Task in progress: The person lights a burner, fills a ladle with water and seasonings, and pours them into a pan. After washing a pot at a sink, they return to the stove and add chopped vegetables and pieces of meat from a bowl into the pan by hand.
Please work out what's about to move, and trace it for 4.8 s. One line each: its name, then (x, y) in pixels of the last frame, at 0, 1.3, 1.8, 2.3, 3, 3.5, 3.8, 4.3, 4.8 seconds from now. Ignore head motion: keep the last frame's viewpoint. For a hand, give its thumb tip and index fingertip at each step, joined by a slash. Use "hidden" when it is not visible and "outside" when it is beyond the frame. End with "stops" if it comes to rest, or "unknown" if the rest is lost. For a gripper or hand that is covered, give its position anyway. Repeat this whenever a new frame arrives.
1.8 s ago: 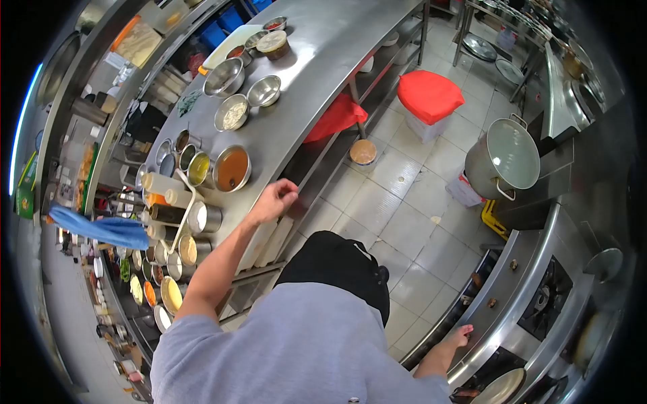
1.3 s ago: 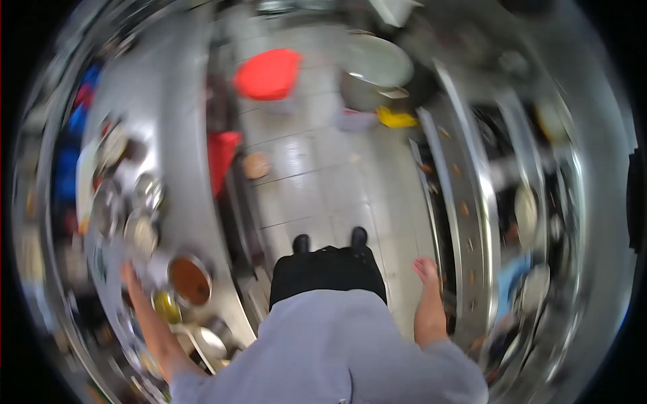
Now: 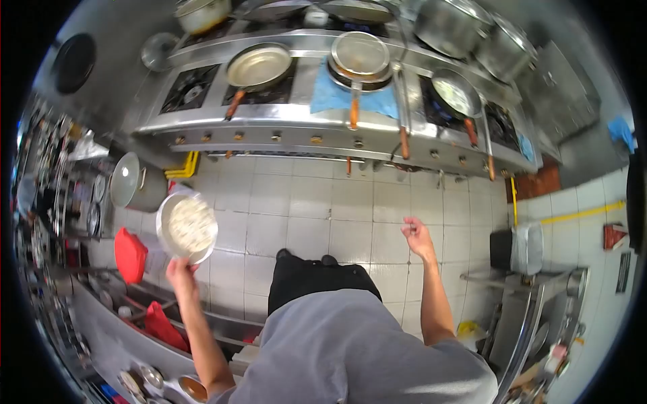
steel bowl of battered meat: (187, 227) (459, 138) (467, 137) (463, 131) (456, 122) (453, 124) (461, 128) stops
left hand: (185, 257)/(184, 255) (446, 132)/(442, 135) (457, 136)/(456, 139) (452, 134)/(453, 135) (442, 122)/(442, 124) (439, 123)/(439, 126) (447, 127)/(448, 129) (449, 132)/(449, 134) (449, 133)/(450, 134)
right hand: (403, 229)/(406, 220) (480, 121)/(480, 115) (485, 120)/(485, 111) (483, 143)/(480, 138) (475, 127)/(470, 116) (474, 128)/(469, 120) (464, 136)/(467, 118) (475, 114)/(475, 103) (465, 131)/(463, 121)

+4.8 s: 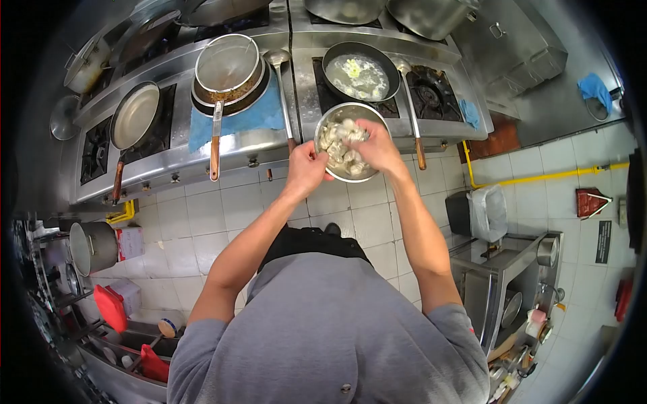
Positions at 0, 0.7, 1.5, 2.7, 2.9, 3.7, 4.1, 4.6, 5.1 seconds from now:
steel bowl of battered meat: (352, 142) (349, 143) (352, 147) (381, 174) (409, 185) (455, 204) (460, 206) (453, 195) (427, 170)
left hand: (325, 155)/(328, 155) (323, 155)/(325, 155) (327, 156)/(324, 163) (355, 182)/(358, 181) (383, 193)/(386, 192) (434, 209)/(436, 208) (438, 207)/(436, 212) (432, 201)/(435, 201) (404, 179)/(406, 179)
right hand: (348, 147)/(346, 132) (377, 135)/(360, 114) (356, 144)/(355, 138) (394, 173)/(391, 156) (399, 194)/(394, 178) (466, 201)/(459, 197) (446, 213)/(453, 194) (465, 191)/(467, 185) (451, 165)/(446, 157)

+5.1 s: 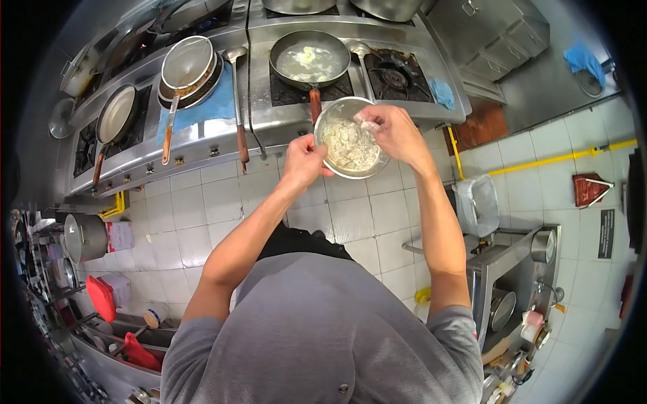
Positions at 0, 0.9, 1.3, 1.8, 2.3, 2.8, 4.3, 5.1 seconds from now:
steel bowl of battered meat: (352, 138) (248, 103) (229, 95) (239, 75) (240, 65) (242, 64) (239, 63) (245, 60)
left hand: (324, 150)/(328, 150) (229, 118)/(234, 117) (215, 109)/(215, 114) (226, 91)/(226, 97) (228, 81)/(228, 87) (229, 80)/(231, 82) (225, 80)/(225, 86) (230, 79)/(227, 86)
right hand: (370, 126)/(362, 118) (240, 101)/(240, 91) (234, 89)/(235, 76) (231, 62)/(227, 52) (241, 63)/(238, 51) (233, 56)/(235, 51) (230, 56)/(232, 55) (233, 66)/(229, 65)

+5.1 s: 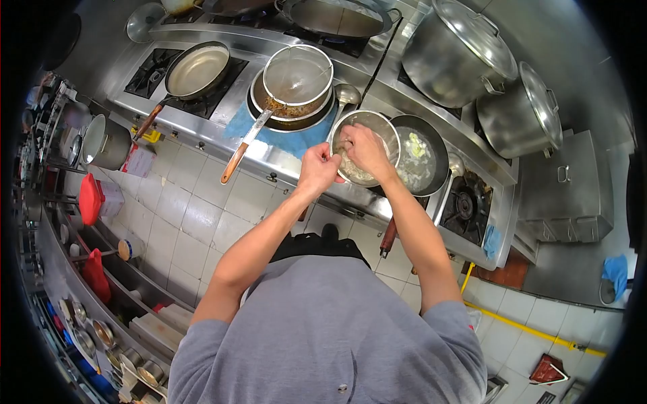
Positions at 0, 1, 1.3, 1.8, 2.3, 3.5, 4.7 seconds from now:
steel bowl of battered meat: (365, 147) (362, 149) (359, 147) (363, 149) (366, 151) (362, 140) (324, 162)
handful of battered meat pieces: hidden hidden hidden hidden hidden (418, 134) (423, 147)
left hand: (338, 156)/(332, 164) (338, 158)/(336, 163) (335, 158)/(335, 162) (338, 159)/(336, 164) (343, 161)/(343, 163) (342, 154)/(343, 152) (302, 178)/(304, 179)
right hand: (348, 141)/(346, 136) (352, 153)/(352, 139) (372, 142)/(369, 125) (377, 139)/(376, 130) (354, 166)/(350, 149) (414, 133)/(412, 127) (421, 148)/(426, 140)

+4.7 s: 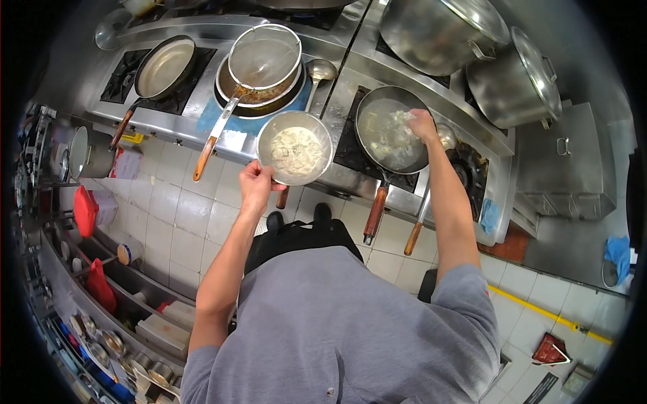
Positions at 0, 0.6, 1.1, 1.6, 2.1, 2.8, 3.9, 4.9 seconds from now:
steel bowl of battered meat: (294, 147) (279, 155) (284, 155) (295, 150) (302, 149) (325, 140) (341, 137) (330, 132)
handful of battered meat pieces: (408, 120) (384, 114) (385, 130) (401, 144) hidden hidden hidden hidden
handful of battered meat pieces: hidden hidden hidden hidden hidden hidden (341, 125) (390, 99)
left hand: (272, 167)/(275, 167) (260, 178)/(262, 177) (264, 176)/(266, 177) (273, 169)/(274, 171) (278, 167)/(280, 168) (302, 154)/(297, 163) (317, 149)/(319, 153) (309, 149)/(311, 149)
right hand: (406, 121)/(411, 112) (383, 110)/(383, 102) (382, 136)/(377, 130) (403, 152)/(400, 143) (403, 136)/(397, 131) (311, 157)/(311, 131) (337, 130)/(334, 121) (385, 97)/(383, 89)

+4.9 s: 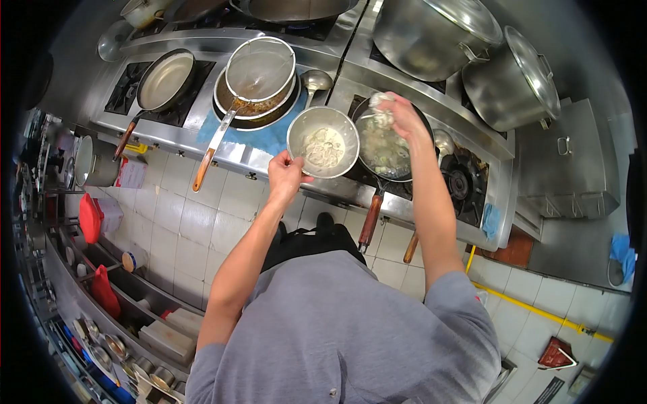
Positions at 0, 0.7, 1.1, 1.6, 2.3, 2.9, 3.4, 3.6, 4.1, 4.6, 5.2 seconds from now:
steel bowl of battered meat: (322, 142) (303, 153) (302, 157) (306, 158) (305, 161) (301, 162) (299, 161) (303, 162) (311, 161) (311, 161) (307, 154)
handful of battered meat pieces: (381, 107) (406, 121) (418, 133) (407, 127) (413, 149) (391, 139) (388, 151) (393, 155) (404, 159) hidden hidden
left hand: (302, 159)/(304, 160) (283, 171)/(285, 173) (281, 175)/(282, 177) (284, 176)/(286, 177) (284, 177)/(284, 180) (280, 178)/(280, 181) (279, 179)/(280, 181) (282, 178)/(284, 180) (288, 177)/(289, 179) (289, 177)/(290, 178) (286, 172)/(287, 175)
right hand: (376, 106)/(375, 98) (403, 114)/(402, 111) (416, 133)/(415, 128) (400, 127)/(401, 121) (410, 154)/(407, 146) (392, 140)/(387, 132) (390, 157)/(384, 144) (392, 162)/(387, 148) (406, 163)/(400, 153) (380, 153)/(378, 149) (383, 102)/(380, 114)

